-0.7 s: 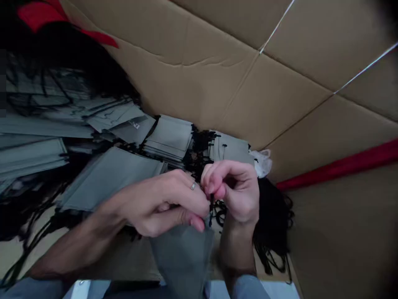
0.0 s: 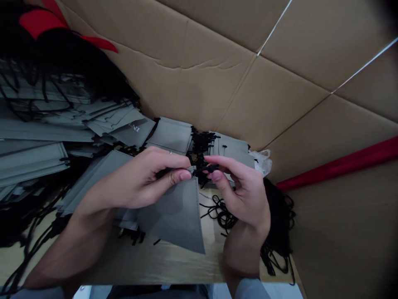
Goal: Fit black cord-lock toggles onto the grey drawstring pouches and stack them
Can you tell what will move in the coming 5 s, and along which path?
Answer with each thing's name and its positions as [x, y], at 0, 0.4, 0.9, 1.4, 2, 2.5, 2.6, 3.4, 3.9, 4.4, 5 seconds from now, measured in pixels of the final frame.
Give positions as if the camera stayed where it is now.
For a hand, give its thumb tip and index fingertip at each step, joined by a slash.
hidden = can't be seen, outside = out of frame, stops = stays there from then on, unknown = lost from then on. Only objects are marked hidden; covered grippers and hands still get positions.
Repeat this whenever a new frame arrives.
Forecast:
grey drawstring pouch: [174, 212] [192, 196] [187, 204] [177, 216] [192, 199] [160, 237] [151, 240] [188, 203] [187, 195] [183, 202] [182, 199]
left hand: [192, 174]/[174, 187] [204, 171]/[203, 166] [200, 169]/[198, 165] [205, 169]/[201, 163] [208, 182]/[200, 181] [204, 170]/[187, 185] [202, 170]/[191, 186] [197, 139]/[180, 169] [192, 140]/[178, 165] [193, 139]/[180, 167] [195, 141]/[176, 166]
right hand: [211, 173]/[203, 161] [209, 170]/[202, 168] [207, 165]/[197, 169] [209, 168]/[205, 164] [212, 159]/[213, 164] [207, 173]/[209, 186] [208, 168]/[210, 183] [190, 169]/[204, 195] [198, 167]/[209, 189] [188, 178]/[191, 185] [187, 172]/[192, 183]

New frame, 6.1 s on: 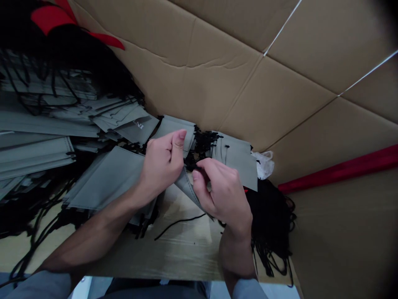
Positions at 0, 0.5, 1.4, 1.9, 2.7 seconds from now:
grey drawstring pouch: [187, 188] [179, 207] [183, 216] [194, 200] [194, 162]
left hand: [187, 130]/[177, 158] [200, 150]/[193, 164] [199, 166]/[198, 164] [203, 170]/[197, 180] [187, 148]/[184, 154]
right hand: [197, 170]/[194, 174] [204, 165]/[202, 180] [201, 162]/[198, 177] [209, 165]/[210, 150] [225, 156]/[227, 160]

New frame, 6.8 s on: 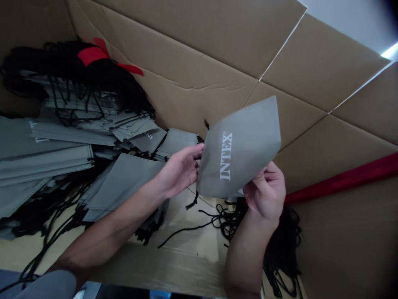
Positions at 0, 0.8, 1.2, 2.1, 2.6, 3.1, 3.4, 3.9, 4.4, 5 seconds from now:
grey INTEX drawstring pouch: [239, 149] [206, 195] [206, 190] [199, 196] [200, 197] [203, 197] [200, 188] [202, 202] [203, 203] [208, 205]
left hand: [207, 145]/[209, 161] [211, 171]/[209, 174] [216, 172]/[219, 164] [212, 168]/[216, 168] [215, 174]/[218, 167] [215, 176]/[217, 174] [213, 177]/[217, 179] [205, 183]/[207, 185] [205, 186]/[208, 190] [211, 189]/[214, 193]
right hand: [255, 163]/[250, 168] [250, 167]/[245, 153] [217, 169]/[223, 161] [218, 173]/[217, 173] [220, 174]/[220, 174] [220, 175]/[219, 174] [221, 177]/[219, 177] [214, 183]/[212, 184] [213, 189]/[214, 187] [220, 192]/[216, 192]

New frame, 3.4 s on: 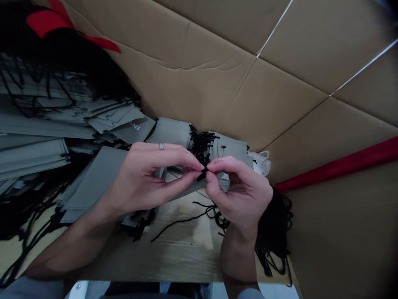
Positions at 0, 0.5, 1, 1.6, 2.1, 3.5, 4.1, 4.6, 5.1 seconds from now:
grey INTEX drawstring pouch: [185, 184] [188, 199] [189, 200] [196, 201] [186, 213] [195, 205] [205, 209] [206, 199] [204, 208]
left hand: [200, 171]/[204, 174] [192, 178]/[194, 181] [193, 181]/[195, 186] [200, 183]/[203, 188] [202, 186]/[201, 191] unknown
right hand: [210, 171]/[206, 171] [203, 177]/[200, 178] [202, 184]/[202, 182] [211, 186]/[205, 186] [207, 192]/[209, 187] [217, 187]/[215, 188] [219, 185]/[218, 186] [220, 178]/[219, 179] [218, 183]/[219, 185]

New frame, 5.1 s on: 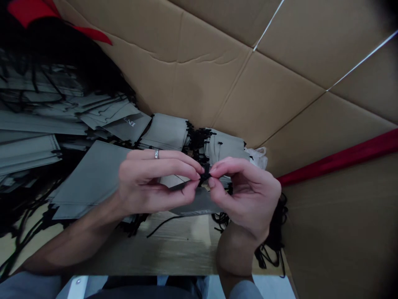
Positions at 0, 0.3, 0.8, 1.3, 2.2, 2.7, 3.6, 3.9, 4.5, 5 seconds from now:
grey INTEX drawstring pouch: [195, 203] [196, 197] [198, 200] [194, 199] [198, 193] [197, 195] [198, 202] [194, 186] [177, 224] [182, 203]
left hand: [200, 177]/[198, 184] [200, 176]/[202, 179] [196, 181]/[200, 182] [197, 179]/[198, 185] [194, 181]/[199, 179] [197, 180]/[197, 182] [199, 178]/[200, 177] [203, 173]/[196, 183] [187, 194]/[188, 211] [192, 182]/[194, 192]
right hand: [211, 178]/[210, 180] [213, 176]/[211, 176] [210, 183]/[208, 183] [210, 183]/[209, 188] [211, 176]/[210, 180] [210, 178]/[211, 181] [209, 176]/[212, 177] [210, 173]/[217, 157] [204, 190]/[207, 185] [208, 179]/[212, 164]

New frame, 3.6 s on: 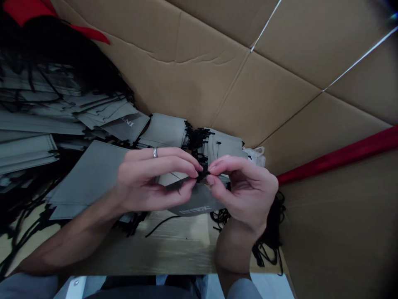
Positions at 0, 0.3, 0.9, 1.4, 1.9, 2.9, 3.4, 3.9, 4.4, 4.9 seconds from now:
grey INTEX drawstring pouch: [195, 201] [192, 185] [175, 222] [180, 202] [189, 184] [187, 185] [190, 190] [176, 211] [160, 240] [173, 196]
left hand: [197, 177]/[197, 176] [201, 172]/[194, 182] [185, 193]/[185, 210] [190, 181]/[191, 191] [203, 174]/[203, 167] [193, 176]/[197, 172] [198, 180]/[199, 171] [194, 183]/[193, 191] [191, 199]/[186, 213] [193, 178]/[192, 178]
right hand: [207, 175]/[209, 176] [208, 172]/[215, 156] [201, 189]/[204, 183] [205, 178]/[210, 163] [208, 170]/[206, 170] [202, 177]/[200, 177] [211, 170]/[207, 167] [197, 184]/[200, 181] [199, 192]/[202, 175] [206, 171]/[206, 169]

